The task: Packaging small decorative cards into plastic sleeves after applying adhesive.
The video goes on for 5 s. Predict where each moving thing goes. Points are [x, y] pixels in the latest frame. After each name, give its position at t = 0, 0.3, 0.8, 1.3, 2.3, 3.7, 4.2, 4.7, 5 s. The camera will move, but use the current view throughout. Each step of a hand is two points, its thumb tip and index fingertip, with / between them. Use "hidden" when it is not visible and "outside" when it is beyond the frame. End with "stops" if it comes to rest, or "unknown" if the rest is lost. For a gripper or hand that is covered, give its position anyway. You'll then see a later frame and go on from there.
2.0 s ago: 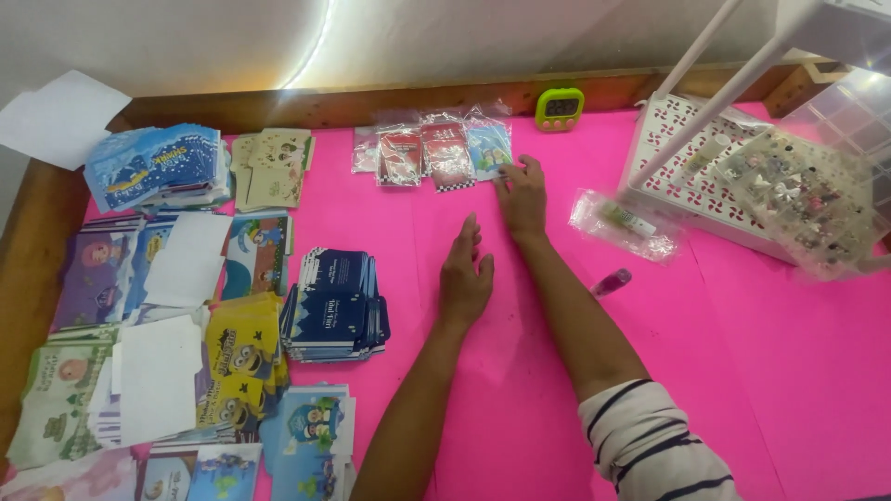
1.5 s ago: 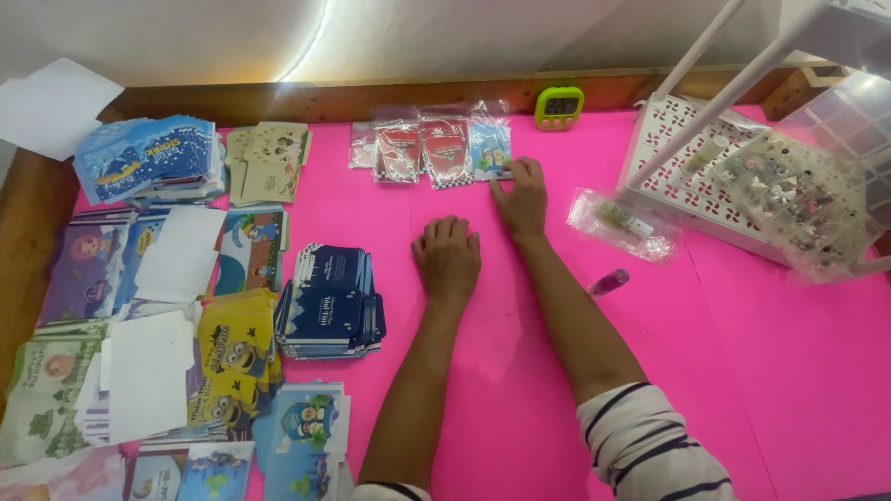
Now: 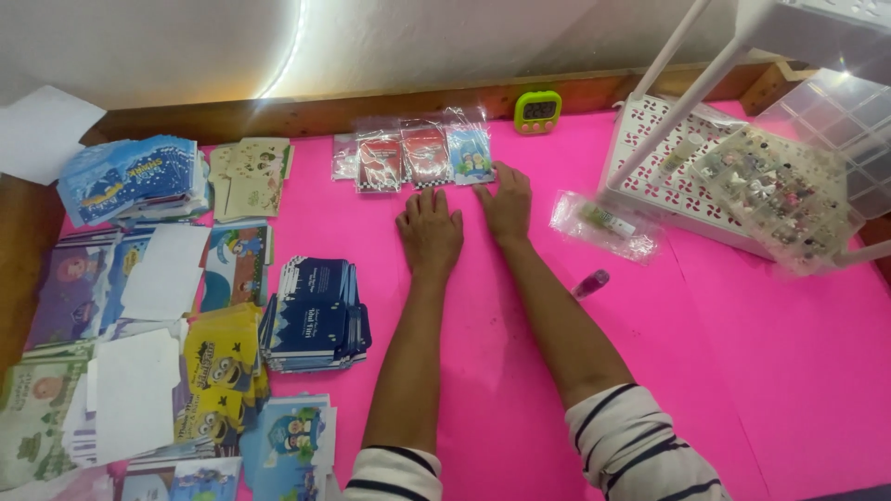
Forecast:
light blue illustrated paper envelope with white inside: [287, 448] [287, 448] [287, 448] [287, 448] [289, 460] [483, 318] [492, 317] [503, 304] [513, 296]
left hand: [458, 213]/[441, 195] [458, 213]/[441, 194] [477, 277]/[468, 253] [476, 326]/[475, 301] [486, 326]/[485, 306] [468, 323]/[442, 276] [467, 327]/[432, 277] [478, 329]/[446, 278] [485, 321]/[454, 283]
right hand: [475, 187]/[493, 166] [478, 195]/[494, 170] [497, 260]/[487, 243] [476, 320]/[471, 309] [312, 489]/[327, 482] [518, 334]/[527, 287] [534, 317]/[532, 289] [542, 308]/[544, 294] [555, 311]/[551, 308]

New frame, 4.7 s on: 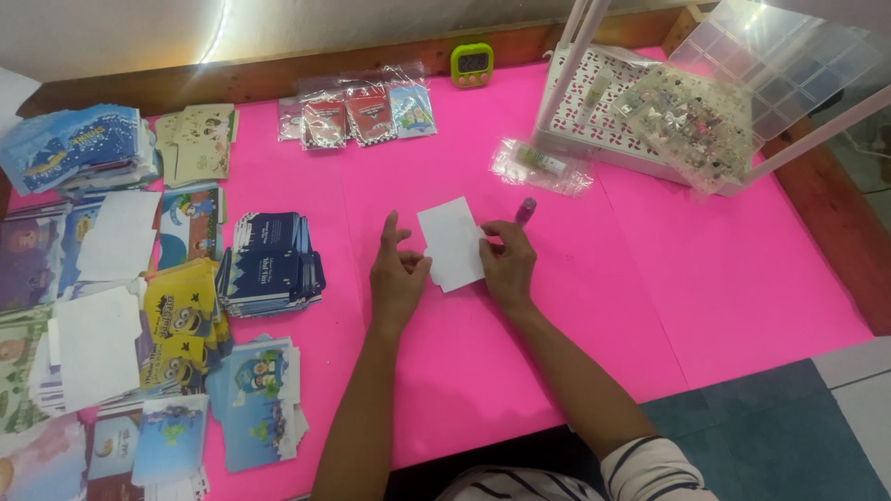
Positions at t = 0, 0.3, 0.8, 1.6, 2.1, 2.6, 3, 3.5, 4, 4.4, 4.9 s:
light blue illustrated paper envelope with white inside: [452, 244] [459, 234] [448, 255] [454, 246] [433, 234] [442, 246] [442, 244] [461, 258] [458, 277] [451, 278] [450, 277]
purple glue stick: [523, 213] [523, 213] [523, 213] [524, 212] [489, 225] [503, 227] [514, 220] [503, 226] [481, 233] [442, 234] [443, 236]
left hand: [423, 259]/[389, 214] [428, 250]/[399, 220] [411, 256]/[417, 239] [473, 287]/[454, 251] [452, 258]/[437, 242] [432, 256]/[424, 239] [465, 270]/[435, 236] [422, 285]/[449, 248] [403, 266]/[401, 221] stops
right hand: [484, 240]/[483, 225] [491, 236]/[487, 233] [481, 246]/[476, 238] [502, 248]/[525, 196] [486, 235]/[493, 207] [502, 227]/[519, 204] [525, 215]/[532, 201] [511, 220]/[522, 205] [475, 231]/[490, 214] [435, 237]/[441, 219] [439, 240]/[437, 218]

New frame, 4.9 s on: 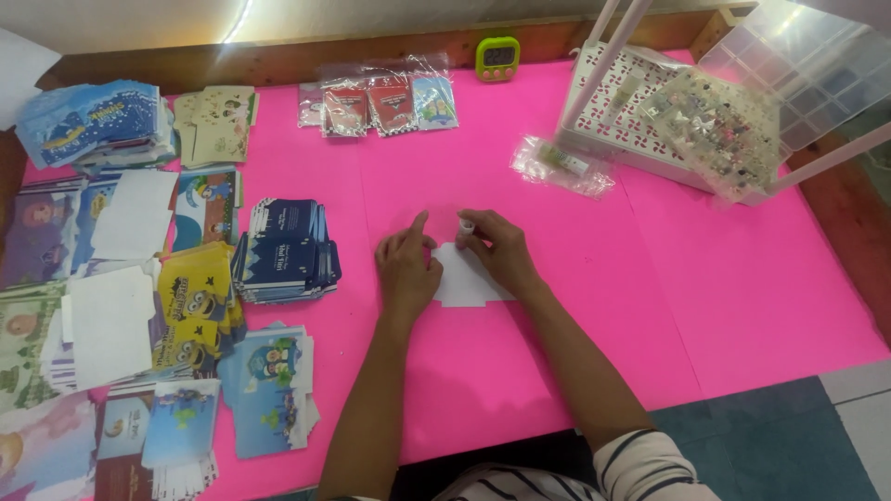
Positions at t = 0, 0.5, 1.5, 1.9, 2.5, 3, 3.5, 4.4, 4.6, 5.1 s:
purple glue stick: [464, 232] [486, 228] [437, 267] [435, 241] [471, 241] [546, 198] stops
left hand: [429, 262]/[425, 214] [415, 253]/[408, 210] [404, 254]/[385, 204] [406, 254]/[385, 205] [407, 254]/[389, 205] [453, 257]/[450, 234] [456, 260]/[452, 241] [453, 255]/[452, 248] [449, 251]/[454, 247] [461, 288]/[459, 252]
right hand: [460, 237]/[460, 214] [482, 232]/[486, 210] [433, 277]/[429, 255] [429, 251]/[429, 225] [485, 249]/[480, 234] [533, 210]/[544, 194] [549, 201]/[564, 190] [471, 259]/[468, 247] [474, 252]/[471, 249] [485, 236]/[479, 229]

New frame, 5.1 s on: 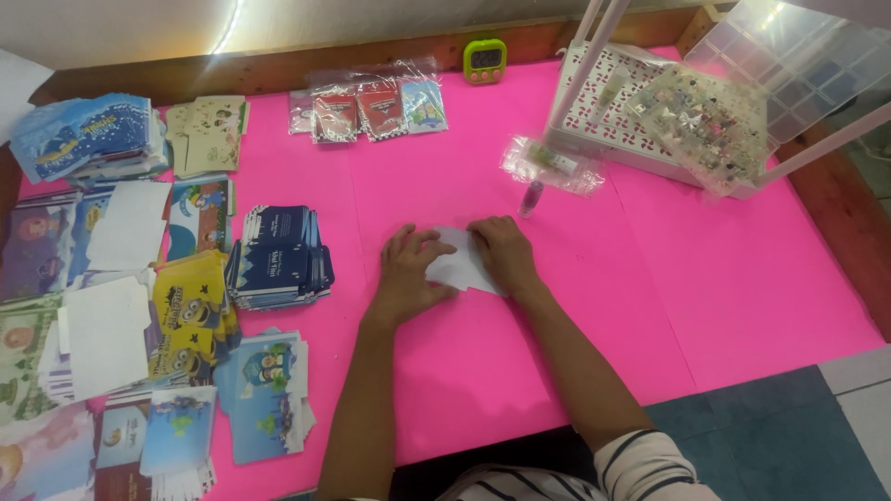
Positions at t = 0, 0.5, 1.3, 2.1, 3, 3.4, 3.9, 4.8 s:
light blue illustrated paper envelope with white inside: [462, 262] [464, 259] [473, 248] [467, 250] [467, 249] [466, 247] [468, 251] [476, 244]
purple glue stick: [530, 198] [530, 198] [531, 199] [460, 257] [471, 264] [479, 262] [487, 263] [503, 194]
left hand: [454, 290]/[450, 254] [455, 279]/[450, 268] [454, 264]/[455, 258] [424, 272]/[441, 228] [423, 270]/[443, 228] [423, 269]/[443, 228] [424, 268]/[443, 231] [461, 277]/[460, 264]
right hand: [477, 237]/[470, 231] [476, 236]/[471, 227] [517, 207]/[537, 186] [459, 264]/[461, 237] [476, 272]/[462, 253] [484, 272]/[468, 256] [500, 270]/[490, 255] [491, 203]/[499, 184]

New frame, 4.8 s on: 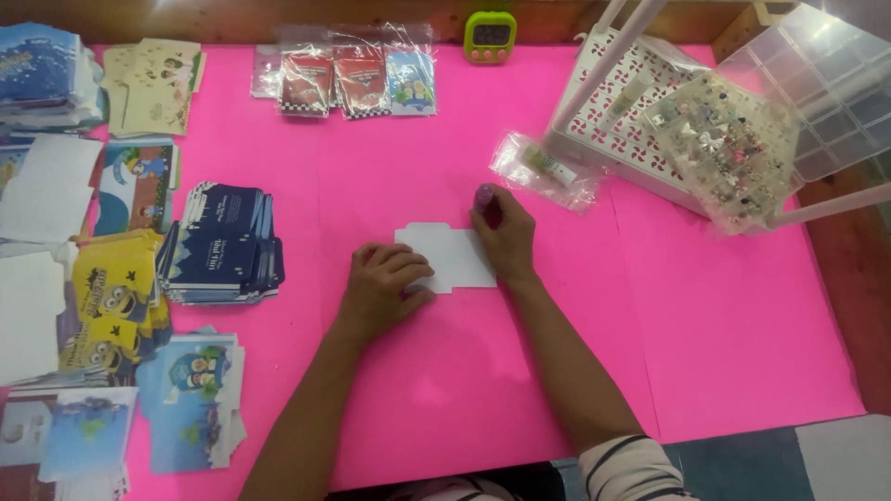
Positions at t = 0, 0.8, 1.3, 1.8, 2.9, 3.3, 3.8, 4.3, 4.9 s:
light blue illustrated paper envelope with white inside: [445, 257] [443, 252] [445, 256] [447, 254] [452, 281] [456, 298] stops
left hand: [428, 287]/[428, 273] [429, 276]/[427, 274] [428, 280]/[431, 253] [407, 276]/[425, 255] [426, 277]/[407, 264] [423, 277]/[415, 259] [415, 274]/[425, 268] [419, 269]/[419, 259] [448, 286]/[438, 257]
right hand: [471, 208]/[483, 188] [448, 266]/[451, 267] [436, 322]/[436, 293] [443, 318]/[439, 292] [431, 344]/[425, 287] [454, 292]/[448, 279] [457, 289]/[439, 263] [455, 290]/[452, 253] [451, 293]/[446, 260]

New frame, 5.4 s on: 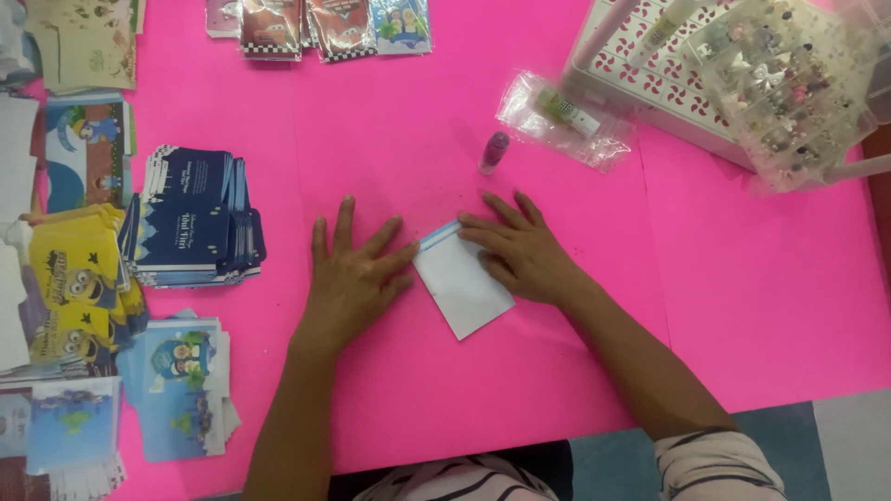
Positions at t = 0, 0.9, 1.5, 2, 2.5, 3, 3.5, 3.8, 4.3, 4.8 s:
light blue illustrated paper envelope with white inside: [462, 278] [456, 268] [454, 256] [459, 241] [469, 249] [467, 266] [454, 267] [445, 256] [444, 239] [451, 233]
left hand: [415, 275]/[414, 245] [409, 272]/[420, 264] [433, 260]/[425, 216] [459, 280]/[450, 240] [454, 265]/[438, 224] [440, 255]/[436, 248] [440, 254]/[434, 254] [432, 246]/[425, 247] [430, 246]/[423, 249] [435, 240]/[428, 240]
right hand: [483, 257]/[461, 232] [487, 293]/[474, 266] [488, 267]/[479, 207] [471, 281]/[466, 261] [476, 255]/[489, 214] [487, 255]/[494, 223] [475, 276]/[477, 225] [477, 270]/[484, 213] [570, 170]/[573, 155] [561, 140]/[567, 137]

